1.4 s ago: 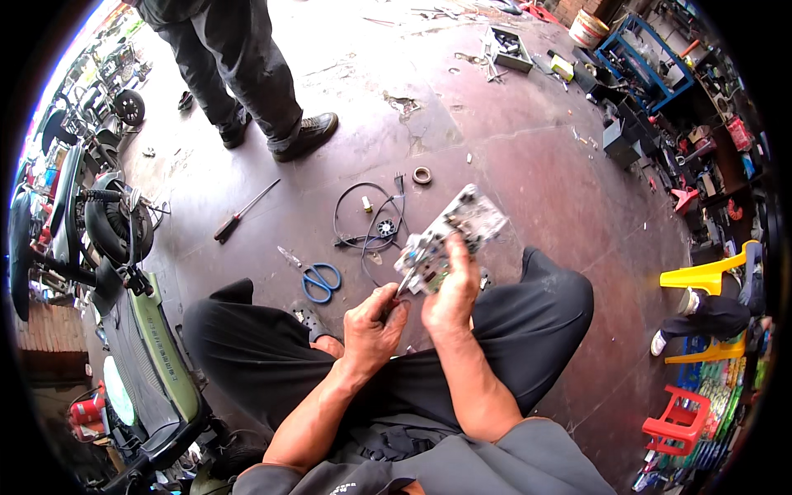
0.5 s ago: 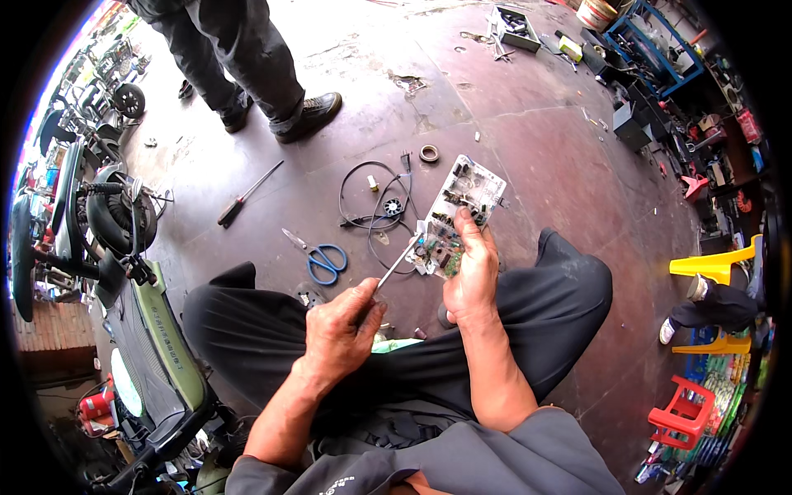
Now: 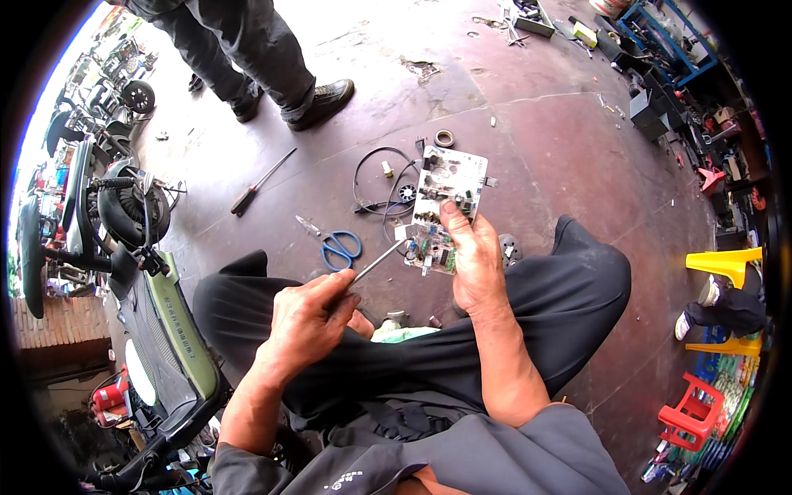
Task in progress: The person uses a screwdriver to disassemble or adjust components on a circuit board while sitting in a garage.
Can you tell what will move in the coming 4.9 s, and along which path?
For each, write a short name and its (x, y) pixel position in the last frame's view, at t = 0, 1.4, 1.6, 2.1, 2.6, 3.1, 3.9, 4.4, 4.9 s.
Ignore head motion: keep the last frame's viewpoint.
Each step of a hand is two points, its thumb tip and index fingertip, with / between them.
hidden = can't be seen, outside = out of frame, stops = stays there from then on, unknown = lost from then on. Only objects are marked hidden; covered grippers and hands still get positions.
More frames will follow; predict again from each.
white circuit board: (447, 210) (438, 210) (433, 215) (448, 210) (451, 198) (465, 204) (471, 210) (484, 200) (477, 203)
red-handled flat screwdriver: (363, 273) (358, 274) (369, 275) (383, 280) (384, 280) (427, 277) (432, 276) (421, 278) (413, 286)
left hand: (354, 301)/(354, 278) (355, 295)/(356, 284) (365, 291)/(369, 283) (380, 288)/(386, 298) (388, 288)/(393, 301) (434, 289)/(437, 298) (443, 284)/(447, 291) (417, 291)/(429, 299) (416, 301)/(423, 305)
right hand: (452, 201)/(434, 197) (430, 209)/(425, 202) (430, 211)/(421, 206) (444, 208)/(437, 202) (453, 198)/(445, 195) (467, 197)/(459, 194) (481, 203)/(470, 201) (488, 196)/(481, 191) (490, 199)/(476, 195)

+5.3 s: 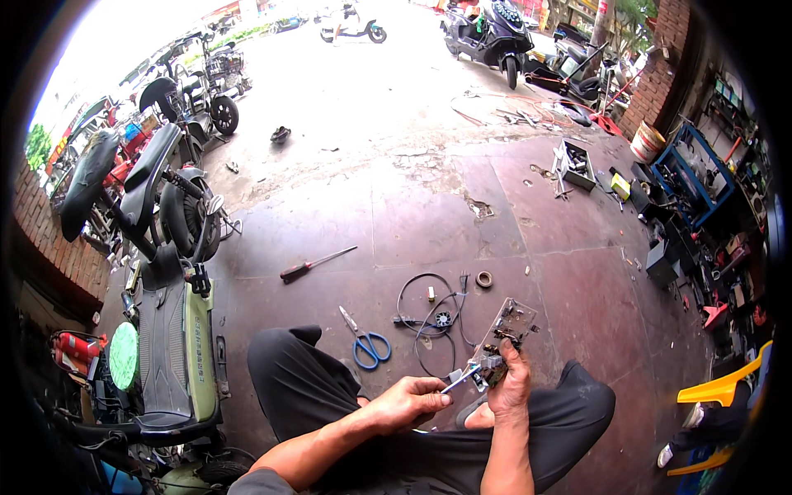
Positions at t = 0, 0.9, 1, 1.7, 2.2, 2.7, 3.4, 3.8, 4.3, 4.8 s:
white circuit board: (502, 343) (496, 344) (499, 345) (500, 346) (508, 341) (527, 339) (507, 340) (506, 337) (486, 336) (483, 343)
red-handled flat screwdriver: (445, 390) (448, 398) (448, 400) (448, 400) (464, 392) (477, 394) (441, 363) (442, 361) (463, 330) (455, 332)
left hand: (452, 398)/(452, 403) (454, 406)/(459, 407) (456, 407)/(460, 406) (451, 408)/(456, 412) (468, 402)/(471, 403) (482, 402)/(484, 396) (428, 397)/(432, 371) (421, 391)/(430, 366) (474, 366)/(455, 345) (458, 361)/(456, 351)
right hand: (509, 340)/(496, 339) (504, 341)/(490, 340) (506, 341)/(492, 341) (511, 342)/(496, 340) (519, 338)/(513, 332) (532, 338)/(524, 334) (513, 337)/(504, 332) (519, 338)/(502, 327) (502, 340)/(480, 336) (498, 343)/(477, 340)

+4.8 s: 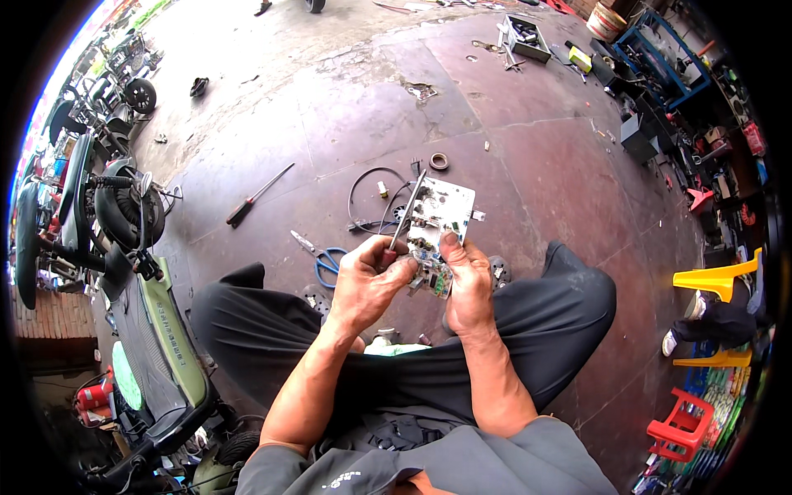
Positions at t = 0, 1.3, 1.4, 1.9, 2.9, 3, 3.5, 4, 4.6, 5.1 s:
white circuit board: (437, 235) (470, 236) (471, 236) (464, 238) (468, 236) (467, 236) (475, 250) (462, 248) (440, 252) (446, 247)
red-handled flat screwdriver: (400, 228) (413, 299) (415, 300) (427, 299) (423, 312) (424, 312) (433, 325) (427, 312) (411, 303) (425, 301)
left hand: (412, 262)/(407, 250) (404, 329)/(406, 299) (404, 333)/(407, 303) (411, 335)/(417, 307) (408, 352)/(412, 321) (410, 352)/(414, 321) (426, 341)/(427, 312) (417, 352)/(417, 322) (397, 335)/(405, 312) (420, 333)/(422, 309)
right hand: (454, 231)/(429, 233) (515, 220)/(465, 205) (514, 219)/(463, 206) (509, 220)/(448, 209) (509, 242)/(455, 207) (506, 245)/(456, 207) (491, 290)/(463, 214) (517, 245)/(452, 214) (488, 231)/(422, 228) (489, 230)/(430, 227)

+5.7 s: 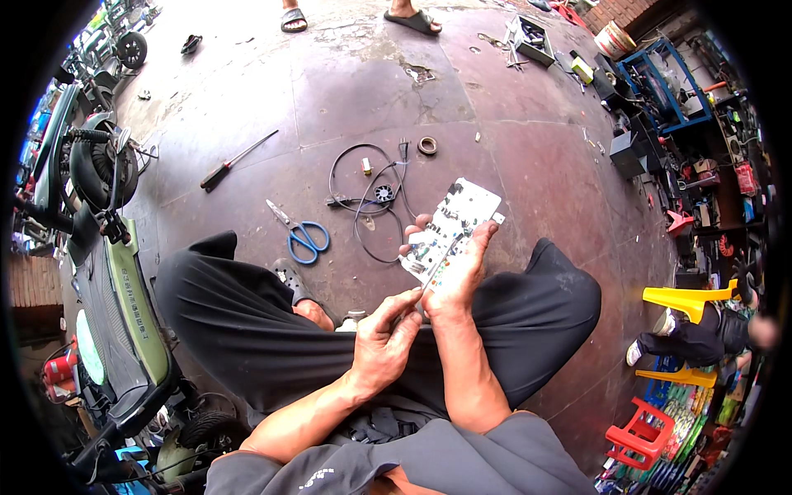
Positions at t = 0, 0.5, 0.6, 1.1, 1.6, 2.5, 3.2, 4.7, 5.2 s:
white circuit board: (452, 235) (443, 234) (443, 231) (447, 233) (447, 230) (431, 234) (434, 233) (426, 235) (427, 236)
red-handled flat screwdriver: (423, 288) (415, 283) (416, 282) (420, 289) (421, 281) (392, 285) (399, 286) (390, 279) (401, 288)
left hand: (416, 318)/(420, 293) (404, 315)/(408, 289) (405, 314)/(409, 289) (415, 312)/(416, 286) (411, 306)/(414, 281) (380, 325)/(383, 294) (388, 325)/(395, 293) (376, 314)/(383, 286) (393, 317)/(394, 288)
right hand: (498, 228)/(443, 212) (489, 221)/(431, 209) (489, 220)/(431, 206) (490, 223)/(435, 218) (489, 218)/(430, 210) (479, 219)/(419, 204) (484, 221)/(423, 201) (478, 224)/(414, 204) (477, 228)/(414, 208)

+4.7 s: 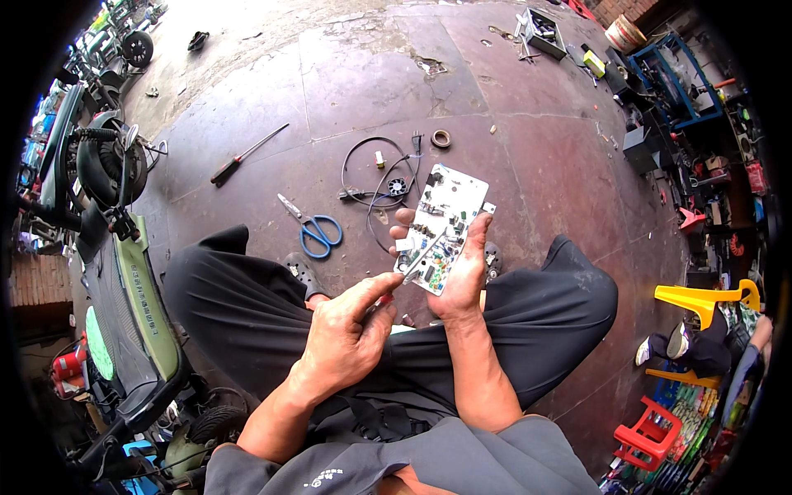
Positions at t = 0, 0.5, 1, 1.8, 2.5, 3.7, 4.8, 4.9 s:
white circuit board: (442, 229) (443, 230) (444, 229) (441, 234) (441, 235) (458, 274) stops
red-handled flat screwdriver: (405, 273) (416, 283) (389, 267) (387, 264) (400, 269) (394, 300) (393, 275) (393, 275)
left hand: (390, 309)/(397, 280) (407, 312)/(409, 283) (377, 308)/(380, 272) (373, 300)/(382, 273) (391, 301)/(394, 274) (377, 330)/(382, 309) (368, 307)/(377, 279) (367, 307)/(377, 280)
right hand: (494, 217)/(429, 197) (494, 222)/(429, 201) (496, 218)/(432, 198) (491, 216)/(427, 203) (487, 218)/(424, 210) (501, 262)/(441, 252) stops

